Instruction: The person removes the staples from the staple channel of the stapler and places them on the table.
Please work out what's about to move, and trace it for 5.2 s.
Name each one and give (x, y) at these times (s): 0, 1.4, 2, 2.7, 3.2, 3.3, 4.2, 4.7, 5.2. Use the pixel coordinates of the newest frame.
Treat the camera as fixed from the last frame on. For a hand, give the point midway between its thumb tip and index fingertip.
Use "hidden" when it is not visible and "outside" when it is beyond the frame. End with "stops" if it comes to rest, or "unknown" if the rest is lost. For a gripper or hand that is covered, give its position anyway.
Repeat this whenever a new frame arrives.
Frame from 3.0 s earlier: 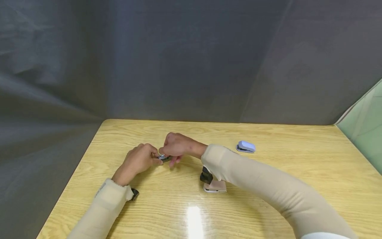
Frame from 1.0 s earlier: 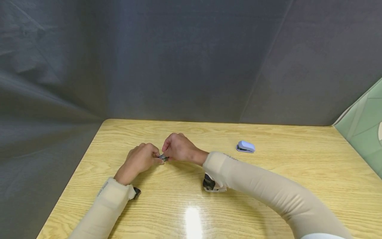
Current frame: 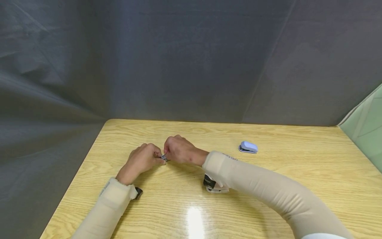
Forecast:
white and gray mini stapler: (164, 159) (169, 155) (172, 153) stops
strip of silver staples: (164, 157) (170, 173) (173, 173) (174, 173) (174, 173) (174, 173) hidden hidden hidden
left hand: (167, 163) (167, 163) (167, 162) (167, 163) (166, 156) (165, 155) (193, 172) (208, 180) (212, 182)
right hand: (173, 157) (176, 172) (181, 173) (181, 170) (183, 164) (185, 163) (212, 165) (220, 175) (225, 178)

